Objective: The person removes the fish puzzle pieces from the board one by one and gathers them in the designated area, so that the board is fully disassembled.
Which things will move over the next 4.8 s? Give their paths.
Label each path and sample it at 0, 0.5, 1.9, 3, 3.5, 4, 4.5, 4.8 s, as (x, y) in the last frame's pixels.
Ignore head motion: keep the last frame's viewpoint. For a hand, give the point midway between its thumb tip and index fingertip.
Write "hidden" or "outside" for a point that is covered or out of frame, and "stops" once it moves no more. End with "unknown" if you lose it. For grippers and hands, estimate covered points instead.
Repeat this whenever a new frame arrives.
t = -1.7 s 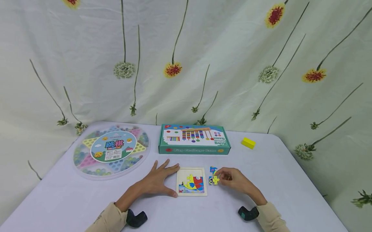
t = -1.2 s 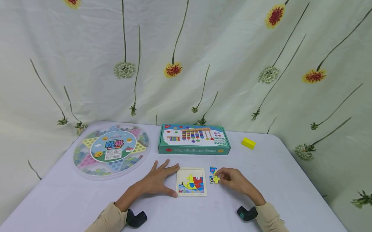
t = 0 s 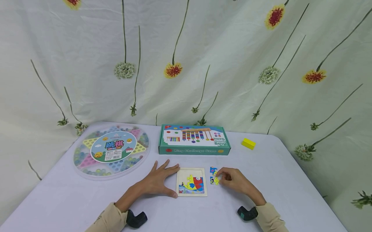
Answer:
right hand: (211, 178) (195, 175) (186, 178) (186, 176) (186, 176) (186, 176) (187, 175) (192, 174)

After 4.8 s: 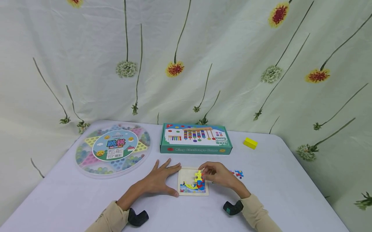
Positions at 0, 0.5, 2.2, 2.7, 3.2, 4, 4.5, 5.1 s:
yellow fish-body puzzle piece: (199, 178) (214, 175) (230, 182) stops
right hand: (193, 173) (208, 171) (224, 179) (224, 178) (224, 177) (205, 170) (193, 177) (192, 179)

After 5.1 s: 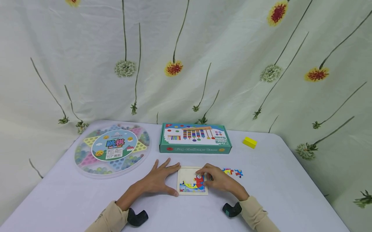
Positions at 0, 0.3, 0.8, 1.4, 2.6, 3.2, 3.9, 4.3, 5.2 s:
red and blue puzzle piece: (199, 180) (199, 180) (199, 180) (199, 179) (215, 171) (231, 172) (242, 179) (241, 182) (242, 183)
right hand: (192, 179) (192, 180) (191, 180) (192, 179) (207, 171) (225, 172) (234, 178) (235, 181) (237, 182)

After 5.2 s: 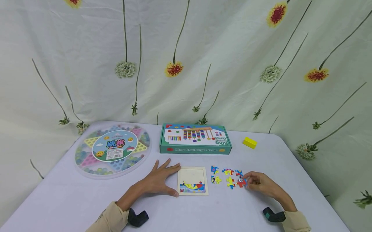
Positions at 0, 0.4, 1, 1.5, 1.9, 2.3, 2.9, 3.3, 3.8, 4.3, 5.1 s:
right hand: (237, 183) (236, 183) (237, 182) (234, 179) (219, 173) (200, 172) (181, 182) stops

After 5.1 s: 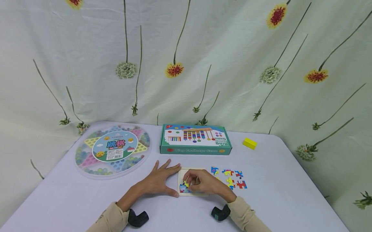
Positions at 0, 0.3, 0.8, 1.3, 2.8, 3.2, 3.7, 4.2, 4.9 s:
blue corner puzzle piece with yellow tab: (184, 188) (184, 188) (184, 187) (188, 184) (218, 191) stops
right hand: (179, 184) (178, 184) (177, 183) (182, 180) (211, 188) stops

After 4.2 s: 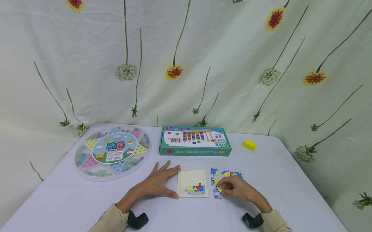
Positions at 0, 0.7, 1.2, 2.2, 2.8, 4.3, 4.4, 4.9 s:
right hand: (212, 190) (212, 190) (210, 187) (189, 186) (190, 189) stops

